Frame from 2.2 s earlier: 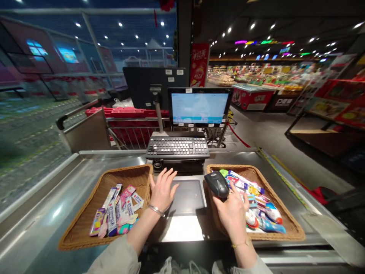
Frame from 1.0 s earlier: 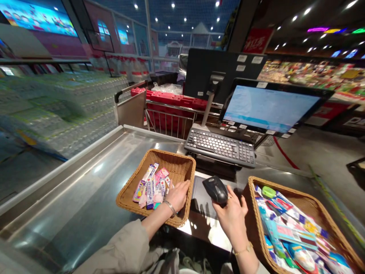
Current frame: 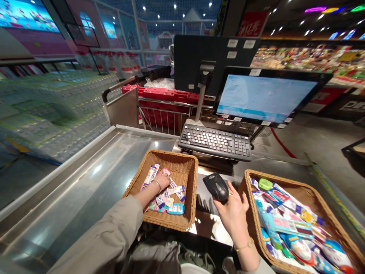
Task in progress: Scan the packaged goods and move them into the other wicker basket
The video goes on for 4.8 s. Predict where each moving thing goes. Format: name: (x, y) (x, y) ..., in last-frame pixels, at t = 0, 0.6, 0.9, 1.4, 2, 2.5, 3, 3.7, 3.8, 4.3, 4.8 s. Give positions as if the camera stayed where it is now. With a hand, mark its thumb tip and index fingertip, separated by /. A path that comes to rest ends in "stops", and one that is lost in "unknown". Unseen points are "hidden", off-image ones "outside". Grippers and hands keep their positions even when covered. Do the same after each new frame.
black barcode scanner: (216, 187) (215, 186) (214, 187) (216, 188) (222, 189) (226, 192) (225, 193) (228, 195) (228, 195) (234, 195) (267, 208)
white and purple candy stick pack: (172, 183) (174, 179) (177, 175) (173, 179) (192, 172) (202, 178) (209, 173) (214, 173) (214, 174) (219, 173) (244, 181)
left hand: (167, 183)/(169, 186) (170, 177)/(168, 174) (170, 175)/(169, 173) (170, 179)/(168, 175) (181, 174)/(183, 168) (191, 178)/(193, 173) (201, 175)/(201, 169) (205, 175)/(205, 169) (205, 175)/(206, 169) (209, 174)/(210, 168) (232, 179)/(234, 173)
right hand: (217, 199)/(217, 192) (216, 197)/(215, 191) (216, 199)/(215, 191) (218, 200)/(218, 191) (224, 201)/(223, 193) (230, 205)/(228, 195) (229, 207)/(227, 194) (233, 209)/(230, 197) (234, 209)/(230, 197) (240, 211)/(238, 196) (268, 218)/(274, 207)

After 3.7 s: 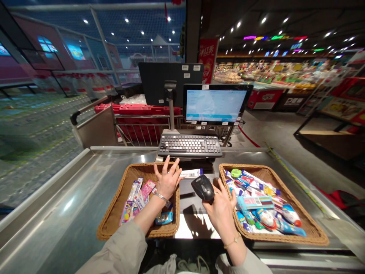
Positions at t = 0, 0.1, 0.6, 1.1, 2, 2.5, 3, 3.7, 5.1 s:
black barcode scanner: (203, 189) (203, 189) (208, 188) (233, 191) (285, 202) (291, 205) (243, 185) (204, 184) (203, 186)
white and purple candy stick pack: (190, 174) (191, 174) (194, 172) (214, 174) (255, 181) (264, 182) hidden hidden hidden
pink candy packet: (147, 190) (147, 190) (147, 190) (147, 190) (147, 190) (147, 190) (147, 190) hidden (160, 188)
left hand: (183, 177)/(183, 171) (183, 177)/(183, 171) (186, 175)/(186, 169) (205, 174)/(206, 169) (247, 186)/(243, 180) (256, 184)/(255, 173) (218, 181)/(214, 169) (157, 183)/(156, 175) (162, 191)/(160, 184)
right hand: (209, 200)/(205, 191) (209, 200)/(205, 190) (214, 200)/(211, 188) (234, 199)/(238, 189) (282, 210)/(289, 208) (288, 211)/(294, 210) (243, 194)/(244, 191) (207, 195)/(208, 187) (204, 195)/(206, 188)

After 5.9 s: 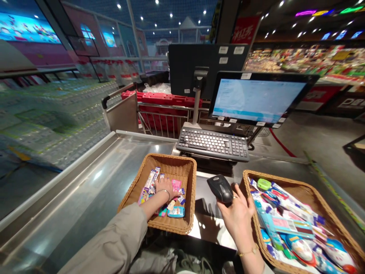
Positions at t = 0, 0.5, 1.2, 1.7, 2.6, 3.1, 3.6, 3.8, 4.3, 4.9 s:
black barcode scanner: (220, 190) (226, 190) (221, 187) (223, 187) (228, 187) (248, 191) (309, 212) (332, 220) (348, 230) (268, 193)
pink candy packet: (176, 186) (179, 184) (185, 169) (201, 170) (212, 171) (230, 173) (283, 191) (297, 200) (321, 210) (316, 206)
left hand: (179, 192)/(170, 182) (176, 191)/(172, 183) (178, 176)/(178, 163) (194, 177)/(193, 163) (203, 178)/(203, 163) (216, 178)/(218, 164) (259, 192)/(263, 176) (271, 199)/(276, 183) (295, 203)/(297, 187) (229, 178)/(229, 169)
right hand: (221, 200)/(222, 194) (228, 202)/(230, 193) (225, 199)/(224, 190) (227, 200)/(225, 188) (233, 201)/(231, 187) (250, 203)/(249, 193) (305, 220)/(304, 220) (325, 229)/(327, 229) (341, 237)/(342, 238) (266, 204)/(267, 198)

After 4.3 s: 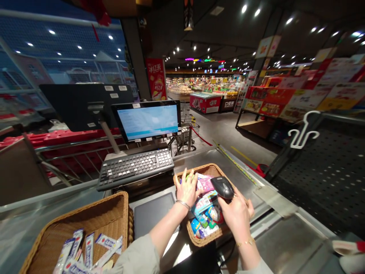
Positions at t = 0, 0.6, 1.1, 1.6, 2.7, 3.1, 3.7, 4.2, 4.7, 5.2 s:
black barcode scanner: (222, 188) (179, 192) (137, 211) (129, 215) (133, 212) (135, 212) (139, 212) (135, 213) (126, 218) (130, 216)
white and purple candy stick pack: (107, 243) (107, 243) (107, 243) (107, 243) (107, 243) (99, 246) (104, 244) (94, 228) (85, 223) (95, 212)
left hand: (201, 187)/(199, 175) (149, 198)/(148, 188) (96, 237)/(99, 226) (107, 244)/(112, 236) (99, 238)/(104, 232) (99, 250)/(103, 235) (107, 246)/(105, 239) (95, 231)/(97, 227) (90, 227)/(92, 218) (102, 214)/(103, 206)
right hand: (220, 196)/(224, 195) (178, 203)/(181, 196) (140, 222)/(141, 215) (133, 226)/(131, 219) (136, 222)/(136, 214) (137, 222)/(137, 214) (140, 224)/(141, 216) (138, 224)/(137, 217) (130, 228)/(128, 218) (137, 227)/(134, 216)

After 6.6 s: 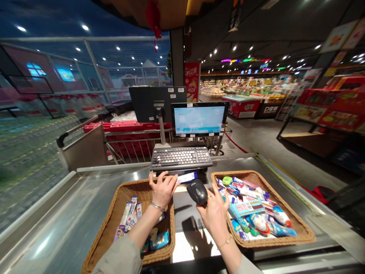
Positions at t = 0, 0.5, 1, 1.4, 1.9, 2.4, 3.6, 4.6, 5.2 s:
black barcode scanner: (197, 192) (199, 193) (197, 195) (197, 195) (217, 195) (239, 198) (224, 199) (187, 206) (186, 205)
white and purple candy stick pack: (186, 177) (187, 178) (186, 178) (186, 178) (202, 176) (223, 180) (235, 182) stops
left hand: (178, 182)/(179, 176) (179, 183)/(180, 177) (178, 184)/(179, 177) (179, 184)/(179, 177) (194, 181)/(194, 175) (216, 182)/(217, 176) (194, 179)/(194, 171) (138, 217)/(143, 210) (138, 221)/(139, 227)
right hand: (203, 203)/(199, 195) (205, 205)/(202, 198) (204, 207)/(200, 201) (204, 206)/(201, 198) (222, 204)/(224, 192) (243, 207)/(246, 198) (230, 208)/(232, 194) (193, 213)/(193, 202) (191, 211)/(192, 201)

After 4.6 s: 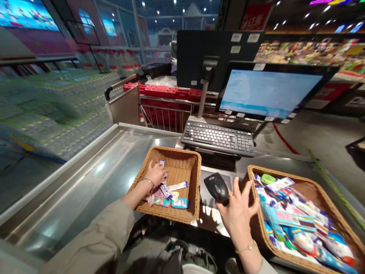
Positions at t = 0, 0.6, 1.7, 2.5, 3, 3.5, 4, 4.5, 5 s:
black barcode scanner: (217, 188) (216, 186) (220, 188) (220, 187) (214, 185) (212, 183) (212, 183) (218, 183) (246, 190)
white and purple candy stick pack: (164, 177) (164, 174) (177, 175) (181, 170) (184, 163) (194, 160) (199, 160) (206, 159) (231, 163)
left hand: (164, 178)/(169, 174) (163, 180)/(164, 185) (173, 179)/(171, 175) (172, 172)/(174, 170) (174, 169)/(177, 164) (183, 168)/(186, 161) (188, 167)/(190, 160) (194, 166)/(196, 159) (217, 167)/(219, 160)
right hand: (222, 197)/(225, 187) (220, 195)/(222, 185) (224, 197)/(227, 188) (226, 198)/(226, 193) (219, 197)/(219, 194) (219, 196)/(216, 189) (218, 195)/(216, 184) (225, 195)/(223, 186) (253, 205)/(255, 188)

